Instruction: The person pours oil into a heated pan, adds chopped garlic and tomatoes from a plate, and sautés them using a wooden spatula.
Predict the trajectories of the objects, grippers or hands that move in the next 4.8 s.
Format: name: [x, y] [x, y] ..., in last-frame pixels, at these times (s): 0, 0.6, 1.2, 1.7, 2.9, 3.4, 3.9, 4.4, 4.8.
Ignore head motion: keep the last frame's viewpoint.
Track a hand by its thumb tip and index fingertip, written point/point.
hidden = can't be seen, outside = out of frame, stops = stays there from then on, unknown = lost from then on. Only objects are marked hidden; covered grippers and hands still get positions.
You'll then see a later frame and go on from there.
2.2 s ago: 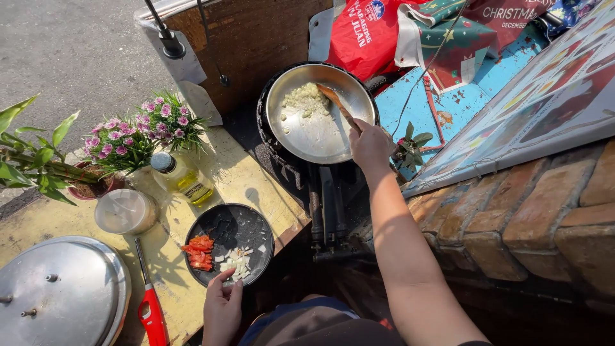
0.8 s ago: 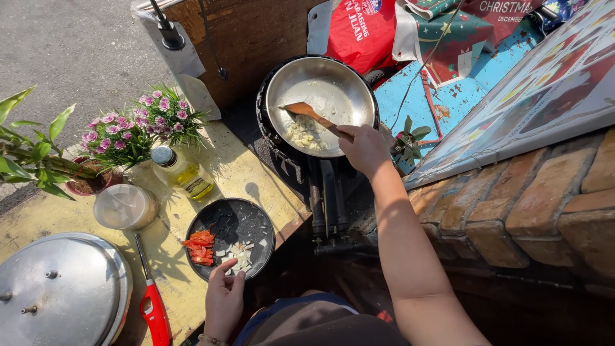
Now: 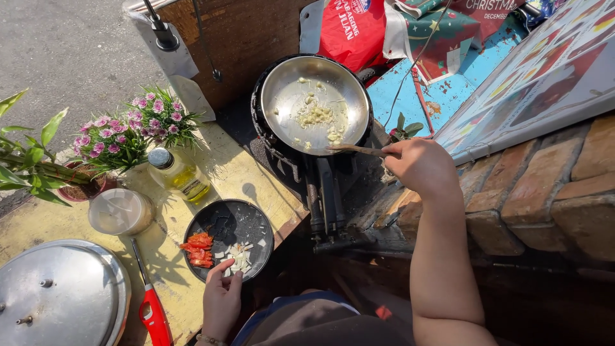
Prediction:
wooden spatula: [365, 150] [335, 132] [349, 110] [344, 98] [338, 127] [344, 140] [356, 142] [368, 148] [353, 145]
right hand: [391, 159]/[382, 157] [352, 146]/[349, 137] [361, 128]/[364, 119] [354, 113]/[350, 110] [356, 142]/[354, 133] [370, 154]/[362, 145] [377, 151]/[374, 150] [393, 156]/[387, 155] [377, 154]/[373, 151]

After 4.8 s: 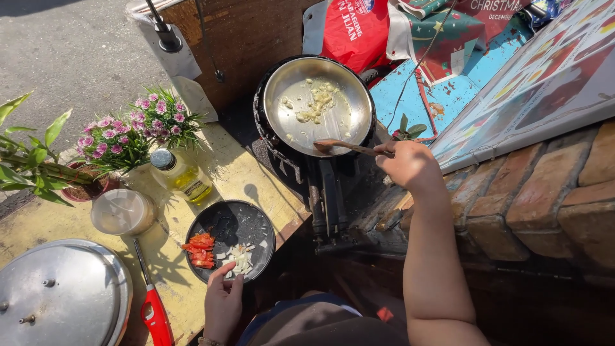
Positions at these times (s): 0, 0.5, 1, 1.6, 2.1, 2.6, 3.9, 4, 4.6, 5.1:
wooden spatula: [355, 147] [364, 129] [339, 101] [336, 109] [338, 97] [367, 133] [363, 109] [354, 113] [325, 134] [348, 114]
right hand: [379, 157]/[375, 154] [383, 143]/[381, 136] [358, 119]/[355, 115] [363, 124]/[358, 118] [351, 112]/[346, 105] [399, 145]/[391, 140] [378, 126]/[376, 122] [368, 130]/[369, 125] [351, 157]/[346, 153] [358, 139]/[357, 135]

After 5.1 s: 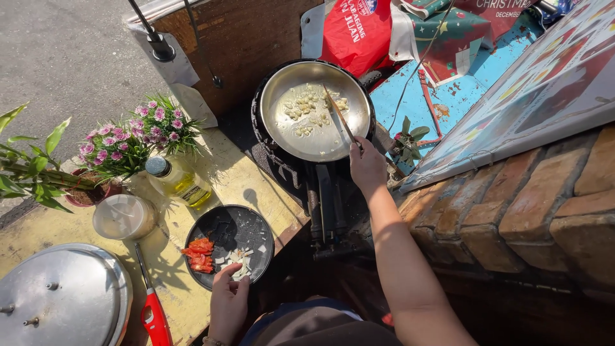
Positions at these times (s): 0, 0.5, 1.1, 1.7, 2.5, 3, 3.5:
wooden spatula: [342, 119] [332, 130] [360, 118] [333, 142] [348, 156] stops
left hand: [245, 277]/[244, 267] [242, 277]/[239, 268] [244, 275]/[243, 265] [245, 275]/[244, 265] [327, 249]/[320, 238] [332, 249]/[330, 243] [312, 250]/[319, 249]
right hand: [354, 144]/[354, 139] [350, 148]/[349, 139] [371, 139]/[372, 130] [357, 166]/[354, 160] [356, 187]/[376, 166] [357, 228]/[370, 201] [369, 235]/[371, 213]

